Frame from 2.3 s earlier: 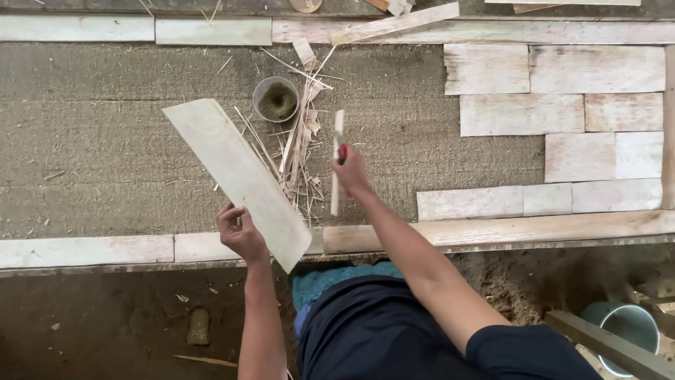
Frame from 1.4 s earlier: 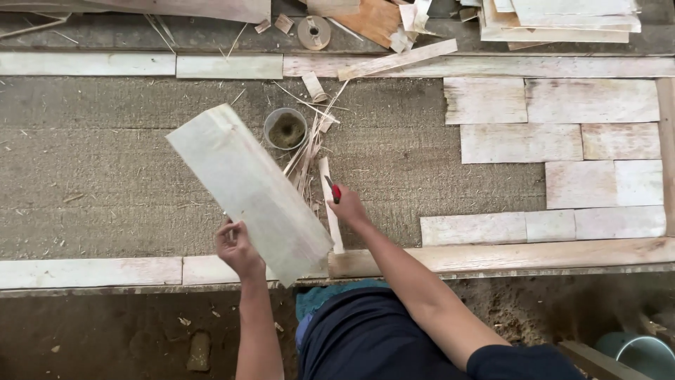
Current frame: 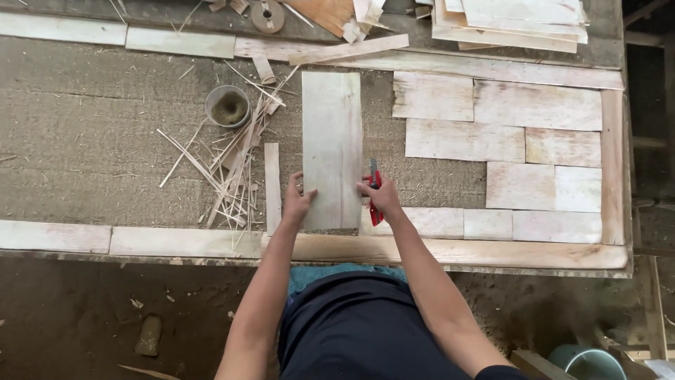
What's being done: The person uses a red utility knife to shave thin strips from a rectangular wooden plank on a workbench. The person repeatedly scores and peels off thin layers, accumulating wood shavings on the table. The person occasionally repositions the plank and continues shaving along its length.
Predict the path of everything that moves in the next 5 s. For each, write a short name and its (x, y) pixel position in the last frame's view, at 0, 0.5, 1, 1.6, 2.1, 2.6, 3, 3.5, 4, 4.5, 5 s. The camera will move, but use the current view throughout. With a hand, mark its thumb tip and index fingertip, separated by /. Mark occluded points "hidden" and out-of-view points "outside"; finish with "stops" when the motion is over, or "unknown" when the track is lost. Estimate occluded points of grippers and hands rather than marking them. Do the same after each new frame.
red utility knife: (376, 194) (375, 195) (347, 174) (332, 168) (334, 181) (340, 201) (345, 200) (351, 199) (355, 212) (365, 179) (356, 181)
wide pale wooden plank: (332, 150) (332, 148) (315, 149) stops
left hand: (315, 189)/(304, 173) (320, 187)/(307, 172) (316, 194)/(301, 170) (328, 198)/(319, 169) (328, 198)/(319, 169) (327, 197)/(318, 169) (327, 198)/(318, 169) (327, 196)/(318, 167) (328, 196)/(318, 169) (280, 193)/(267, 184) (285, 185)/(278, 178)
right hand: (354, 184)/(363, 180) (359, 186)/(363, 180) (338, 188)/(344, 183) (328, 176)/(336, 176) (329, 191)/(337, 189) (338, 212)/(345, 211) (342, 207)/(352, 211) (346, 208)/(356, 224) (347, 220)/(354, 223) (354, 194)/(365, 191) (343, 198)/(354, 191)

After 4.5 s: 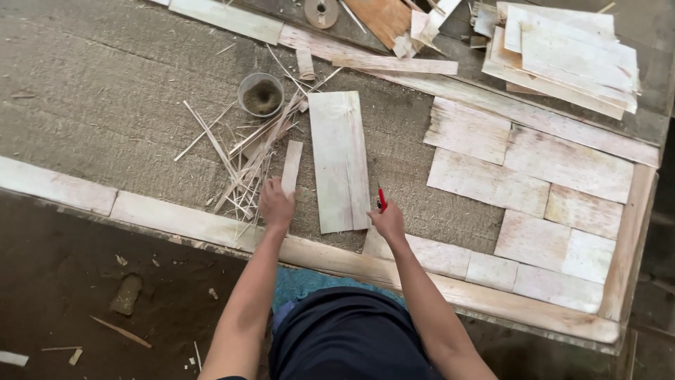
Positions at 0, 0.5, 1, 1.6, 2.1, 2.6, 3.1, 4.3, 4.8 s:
red utility knife: (382, 201) (372, 200) (371, 202) (369, 150) (352, 102) (346, 103) (346, 125) (346, 192) (351, 230)
short narrow wooden slat: (289, 179) (294, 177) (334, 143) (316, 141) (306, 139) stops
left hand: (294, 194)/(282, 183) (301, 189)/(295, 180) (334, 149)/(329, 142) (317, 155)/(319, 134) (330, 167)/(332, 145) stops
right hand: (367, 213)/(379, 213) (356, 214)/(368, 209) (358, 215)/(365, 213) (362, 158)/(363, 164) (345, 108)/(356, 112) (339, 109)/(351, 114) (338, 134)/(350, 137) (339, 200)/(347, 205) (340, 240)/(346, 248)

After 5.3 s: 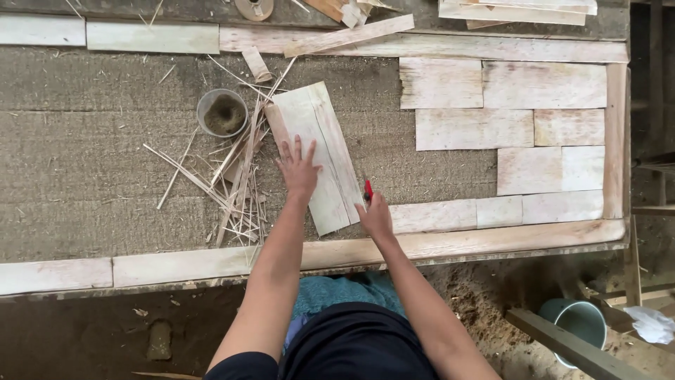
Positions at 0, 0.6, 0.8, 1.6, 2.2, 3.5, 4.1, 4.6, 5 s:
red utility knife: (368, 190) (366, 183) (375, 190) (376, 181) (364, 76) (331, 189) (332, 185) (326, 169) (321, 163)
wide pale wooden plank: (321, 158) (311, 163) (312, 163) (312, 166) (312, 166) (307, 172) (308, 168) stops
short narrow wooden slat: (283, 144) (283, 145) (282, 145) (278, 157) (266, 177) (227, 195) (195, 150) (208, 107) (195, 108)
long pale wood offcut strip: (341, 151) (345, 149) (358, 148) (359, 147) outside outside stops
pile of wood shavings: (236, 177) (236, 177) (236, 177) (236, 177) (236, 177) (223, 175) (220, 171) (226, 160) (226, 160)
left hand: (322, 168)/(316, 141) (322, 171)/(325, 146) (322, 170)/(325, 145) (282, 180)/(275, 162) (268, 184)/(271, 186) (231, 202)/(222, 188) (207, 160)/(204, 160) (225, 122)/(206, 119) (211, 129)/(202, 121)
right hand: (354, 204)/(368, 202) (348, 198)/(361, 199) (352, 201)/(370, 203) (357, 191)/(366, 191) (339, 91)/(351, 97) (314, 216)/(337, 199) (318, 192)/(333, 193) (302, 188)/(329, 177) (302, 187)/(328, 170)

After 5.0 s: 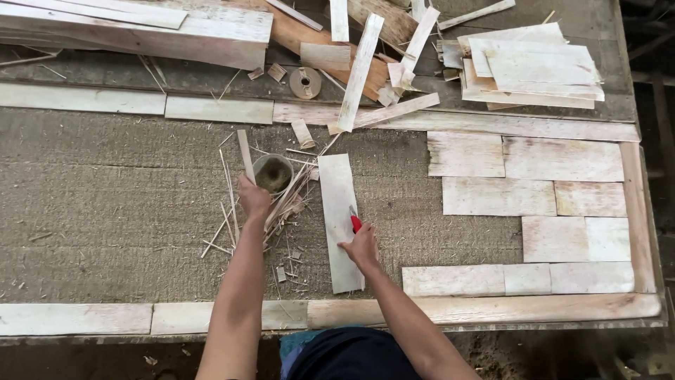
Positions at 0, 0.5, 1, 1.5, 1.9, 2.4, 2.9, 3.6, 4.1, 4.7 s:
red utility knife: (355, 223) (385, 225) (406, 233) (395, 226) (312, 197) (276, 205) (311, 222) (291, 210) (356, 275) (384, 270)
wide pale wooden plank: (342, 223) (364, 225) (398, 228) (390, 223) (317, 197) (280, 201) (320, 220) (271, 204) (275, 199) (275, 199)
short narrow wooden slat: (249, 171) (233, 202) (243, 295) (219, 306) (150, 300) (130, 277) (126, 296) (133, 305) (249, 253) (314, 218)
clear plastic cup: (272, 174) (266, 190) (283, 279) (254, 281) (186, 275) (168, 257) (162, 275) (169, 283) (279, 262) (339, 220)
pile of wood shavings: (269, 211) (269, 211) (269, 211) (269, 211) (260, 214) (228, 214) (218, 223) stops
left hand: (260, 189)/(254, 182) (249, 210)/(243, 207) (272, 303)/(264, 305) (243, 304)/(233, 306) (171, 298)/(162, 301) (156, 278)/(146, 274) (150, 295)/(138, 293) (157, 301)/(149, 292) (258, 271)/(257, 266) (319, 226)/(319, 222)
right hand: (337, 245)/(361, 229) (367, 236)/(373, 239) (397, 245)/(404, 230) (391, 239)/(395, 223) (307, 214)/(311, 203) (266, 219)/(270, 205) (299, 241)/(306, 226) (269, 222)/(285, 220) (340, 274)/(345, 272) (371, 277)/(374, 271)

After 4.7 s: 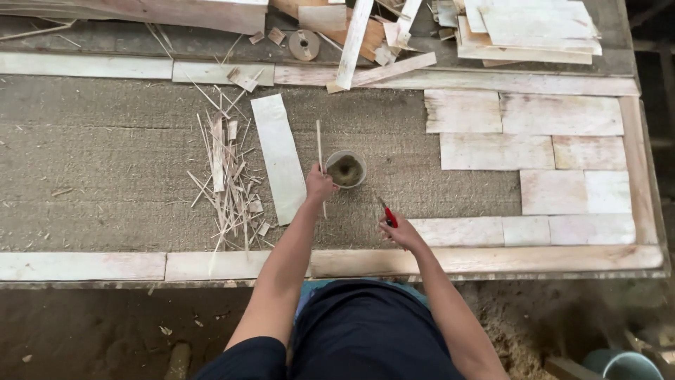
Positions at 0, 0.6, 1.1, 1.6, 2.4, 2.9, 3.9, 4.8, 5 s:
red utility knife: (389, 216) (407, 218) (382, 174) (398, 158) (436, 233) (409, 209) (435, 221) (415, 228) (412, 226)
wide pale wooden plank: (280, 158) (280, 158) (280, 158) (280, 158) (296, 150) (345, 143) (348, 223) (340, 227) (340, 228)
short narrow wooden slat: (321, 169) (287, 189) (281, 205) (285, 207) (287, 200) (330, 211) (285, 200) (260, 220) (245, 211)
clear plastic cup: (345, 170) (353, 155) (355, 156) (377, 148) (397, 143) stops
left hand: (326, 177)/(325, 172) (295, 208)/(289, 206) (292, 218)/(280, 219) (299, 220)/(279, 217) (310, 209)/(297, 211) (360, 217)/(343, 220) (285, 216)/(287, 211) (253, 236)/(256, 215) (244, 227)/(240, 213)
right hand: (377, 223)/(380, 220) (395, 226)/(399, 220) (366, 175)/(370, 179) (383, 165)/(385, 169) (421, 232)/(420, 231) (389, 212)/(389, 207) (420, 225)/(424, 221) (403, 236)/(405, 231) (398, 237)/(405, 230)

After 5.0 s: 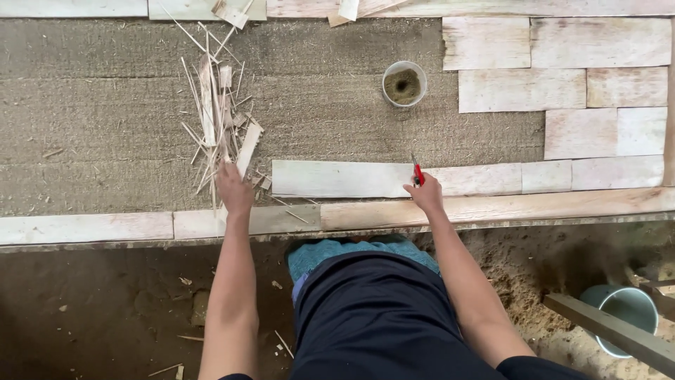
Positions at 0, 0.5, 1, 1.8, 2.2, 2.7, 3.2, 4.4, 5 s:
red utility knife: (418, 175) (403, 173) (408, 164) (399, 159) (406, 160) (395, 161) stops
wide pale wooden plank: (343, 179) (339, 179) (338, 179) (341, 136) stops
short narrow wooden slat: (242, 166) (265, 176) (257, 175) (309, 195) (308, 194) (281, 187) (300, 214) (297, 214) (314, 193)
left hand: (242, 182)/(236, 167) (268, 187)/(264, 179) (268, 181)/(255, 176) (303, 194)/(310, 194) (302, 195)/(312, 191) (267, 190)/(277, 185) (293, 223)/(297, 211) (293, 225)/(293, 212) (313, 207)/(312, 193)
right hand: (403, 187)/(411, 180) (391, 194)/(400, 164) (392, 174)/(404, 164) (384, 169)/(388, 165) (393, 171)/(396, 167) (382, 173)/(384, 168) stops

